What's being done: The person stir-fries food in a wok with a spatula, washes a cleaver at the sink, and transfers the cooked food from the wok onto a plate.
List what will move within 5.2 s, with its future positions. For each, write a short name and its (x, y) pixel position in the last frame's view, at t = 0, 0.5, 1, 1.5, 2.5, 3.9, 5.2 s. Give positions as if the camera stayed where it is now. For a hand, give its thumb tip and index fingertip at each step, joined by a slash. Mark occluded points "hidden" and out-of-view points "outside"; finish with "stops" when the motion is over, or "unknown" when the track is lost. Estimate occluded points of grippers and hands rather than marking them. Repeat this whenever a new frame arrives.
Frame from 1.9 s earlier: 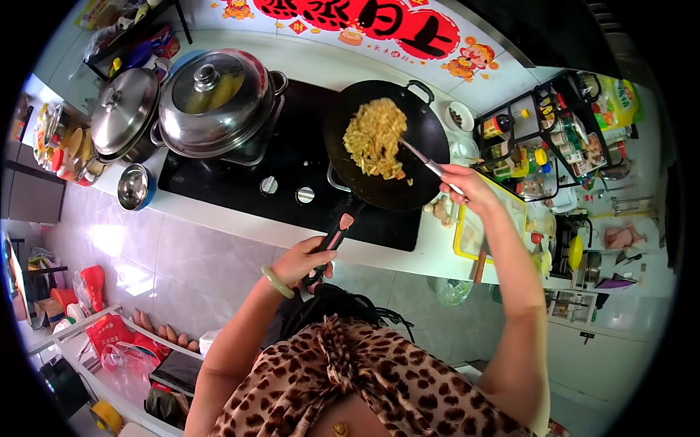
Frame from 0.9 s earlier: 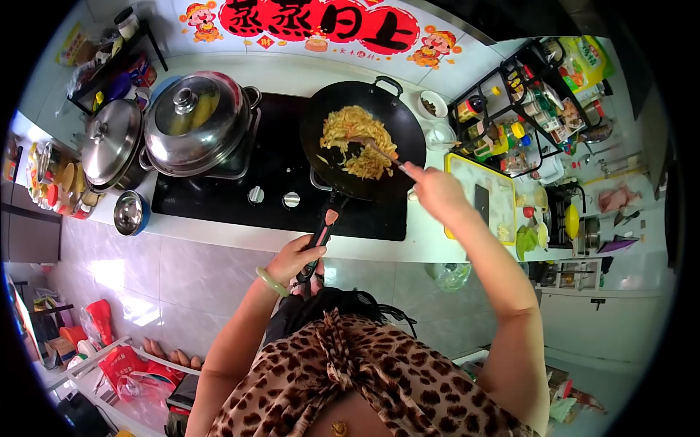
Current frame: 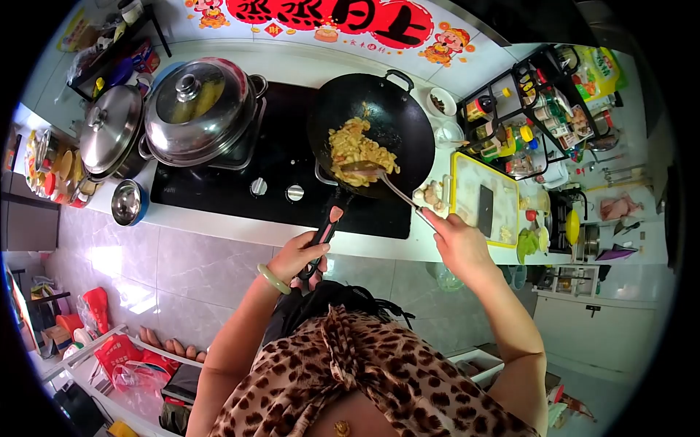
metal spatula: (398, 192) (390, 173) (401, 153) (413, 146) (397, 166) (400, 192) (449, 157)
yellow stir-fried food: (360, 152) (370, 140) (365, 130) (360, 129) (369, 140) (360, 150) (361, 130)
right hand: (430, 219)/(418, 191) (420, 191)/(401, 169) (430, 165)/(412, 147) (436, 145)/(428, 143) (427, 180)/(411, 161) (431, 214)/(422, 192) (474, 163)/(468, 160)

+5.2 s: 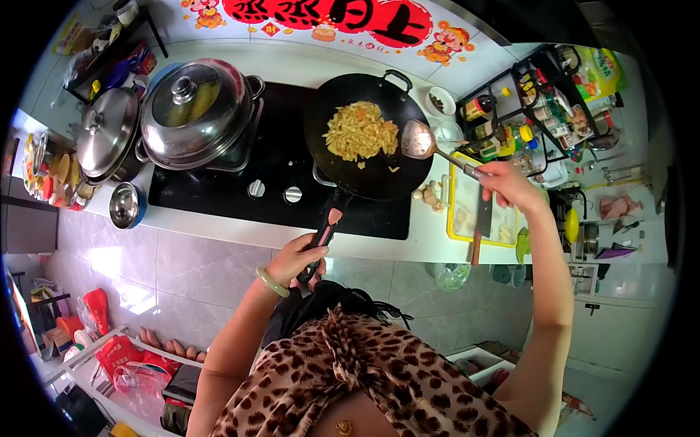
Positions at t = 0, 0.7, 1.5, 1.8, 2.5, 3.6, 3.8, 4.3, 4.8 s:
metal spatula: (448, 158) (402, 179) (399, 168) (448, 161) (401, 187) (439, 164) (438, 151) (405, 189) (396, 180)
yellow stir-fried food: (360, 131) (362, 151) (365, 137) (363, 135) (364, 155) (363, 137) (363, 136) (362, 156) (381, 161)
right hand: (473, 164)/(468, 161) (431, 196)/(418, 175) (426, 186)/(409, 167) (473, 172)/(466, 157) (432, 205)/(420, 183) (466, 175)/(456, 155) (457, 149)/(449, 145) (439, 209)/(427, 186) (415, 190)/(410, 175)

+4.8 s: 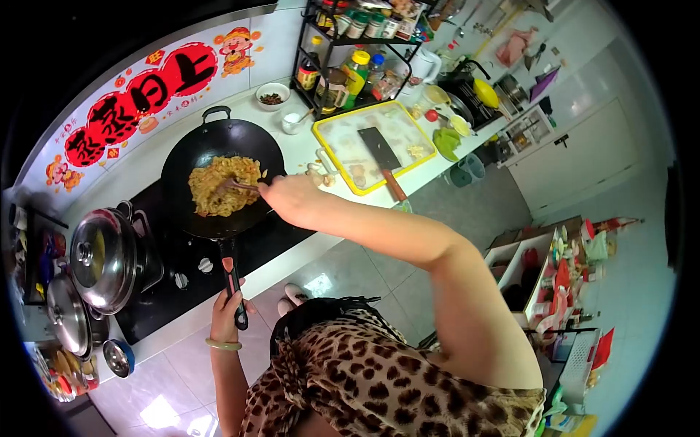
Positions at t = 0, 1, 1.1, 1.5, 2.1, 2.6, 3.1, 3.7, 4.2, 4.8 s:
metal spatula: (247, 188) (242, 168) (251, 161) (248, 149) (245, 168) (241, 170) (262, 195) (290, 182) stops
yellow stir-fried food: (223, 185) (214, 171) (211, 172) (218, 169) (223, 176) (219, 178) (226, 184) (233, 175) stops
yellow-green seasoning pouch: outside outside outside outside outside outside outside outside outside (396, 126)
left hand: (229, 276)/(235, 264) (230, 273)/(236, 265) (230, 272)/(235, 265) (229, 271)/(233, 273) (233, 274)/(239, 266) (231, 271)/(237, 262) (229, 273)/(233, 262) (221, 275)/(204, 264) (315, 275)/(297, 264) (368, 154)/(357, 142)
right hand: (269, 181)/(260, 173) (276, 145)/(259, 147) (285, 135)/(262, 131) (267, 132)/(263, 133) (280, 162)/(259, 157) (276, 158)/(256, 150) (297, 198)/(278, 184) outside outside (411, 84)/(398, 82)

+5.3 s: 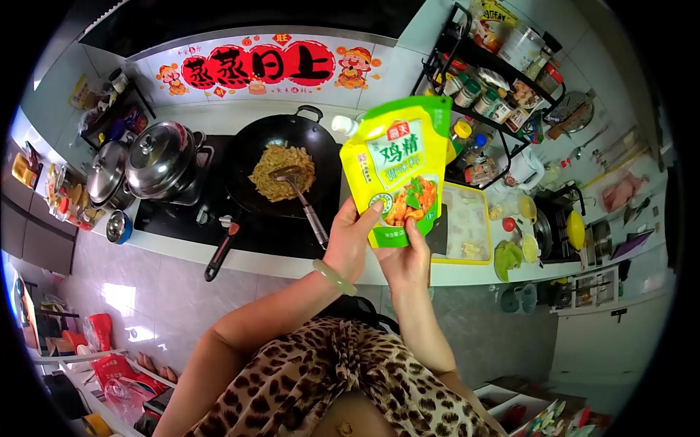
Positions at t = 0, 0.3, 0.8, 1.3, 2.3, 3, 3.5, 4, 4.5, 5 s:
metal spatula: (303, 200) (303, 200) (303, 200) (244, 203) (235, 194) (240, 203) stops
yellow-green seasoning pouch: (399, 172) (386, 189) (392, 192) (382, 124) (368, 126) (374, 141) (351, 162) (395, 186) (426, 204) (465, 197)
small white screw cap: (341, 125) (313, 172) (310, 235) hidden hidden (203, 170) (269, 153) (331, 158) (371, 178) (446, 140)
left hand: (370, 187)/(371, 172) (301, 166)/(305, 137) (293, 214)/(301, 218) (235, 226)/(243, 233) (216, 221)/(225, 226) (193, 156)/(203, 150) (261, 141)/(265, 134) (329, 140)/(329, 126) (382, 178)/(388, 153) (413, 167)/(420, 145)
right hand: (406, 204)/(394, 181) (393, 216)/(394, 198) (401, 215)/(416, 198) (392, 147)/(416, 129) (375, 148)/(396, 132) (379, 156)/(388, 148) (364, 185)/(372, 172) (406, 211)/(409, 201) (433, 228)/(432, 218) (493, 179)/(491, 168)

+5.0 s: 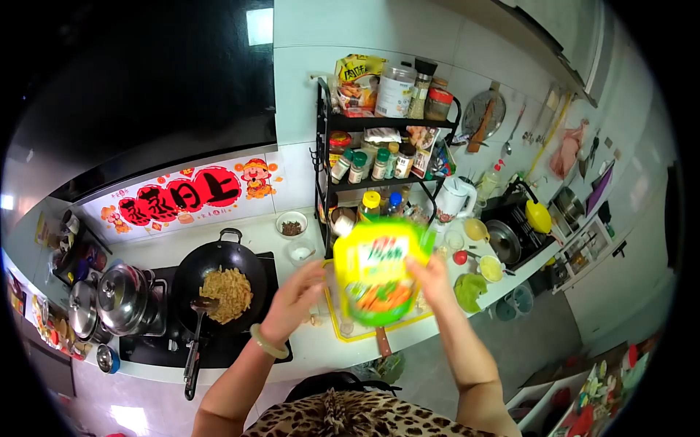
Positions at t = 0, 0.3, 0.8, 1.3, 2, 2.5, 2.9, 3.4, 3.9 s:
metal spatula: (197, 332) (197, 332) (201, 322) (212, 321) (241, 286) (278, 264) (254, 302) (257, 303) (246, 289)
yellow stir-fried food: (225, 294) (225, 294) (225, 294) (225, 294) (214, 276) (230, 278) (208, 297) (214, 287) (213, 287)
yellow-green seasoning pouch: (378, 271) (401, 65) (356, 60) stops
small white screw cap: (341, 226) (375, 6) hidden hidden hidden hidden hidden hidden hidden
left hand: (307, 272)/(311, 248) (257, 323)/(256, 306) (180, 373)/(179, 362) (193, 370)/(184, 348) (144, 374)/(144, 368) (148, 378)/(148, 372) stops
right hand: (399, 244)/(397, 230) (412, 42)/(410, 38) (292, 204)/(285, 192) (187, 344)/(194, 323) (227, 294)/(223, 281) (264, 253)/(266, 258) (252, 309)/(239, 294) (248, 304)/(241, 294) (238, 296)/(230, 286)

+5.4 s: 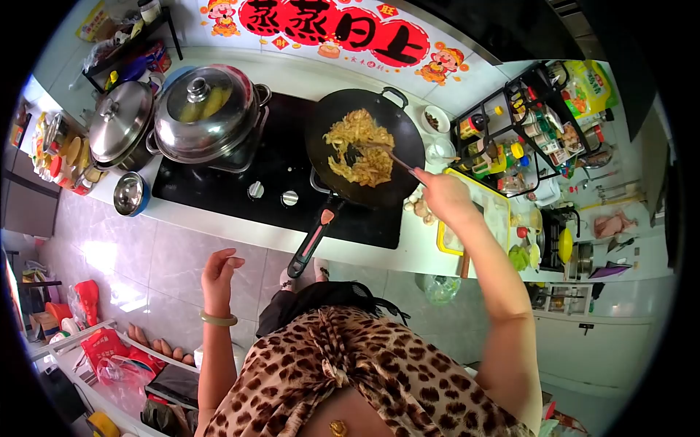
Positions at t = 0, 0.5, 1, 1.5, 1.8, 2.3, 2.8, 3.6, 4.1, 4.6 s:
metal spatula: (398, 160) (429, 162) (391, 154) (399, 165) (385, 164) (410, 164) (389, 148) (381, 171) (386, 154) (405, 160)
right hand: (420, 174)/(410, 159) (449, 167)/(442, 157) (416, 169)/(408, 155) (419, 179)/(412, 160) (407, 174)/(397, 157) (430, 168)/(424, 148) (413, 159)/(405, 150) (407, 180)/(395, 164) (415, 164)/(399, 149) (428, 168)/(420, 151)

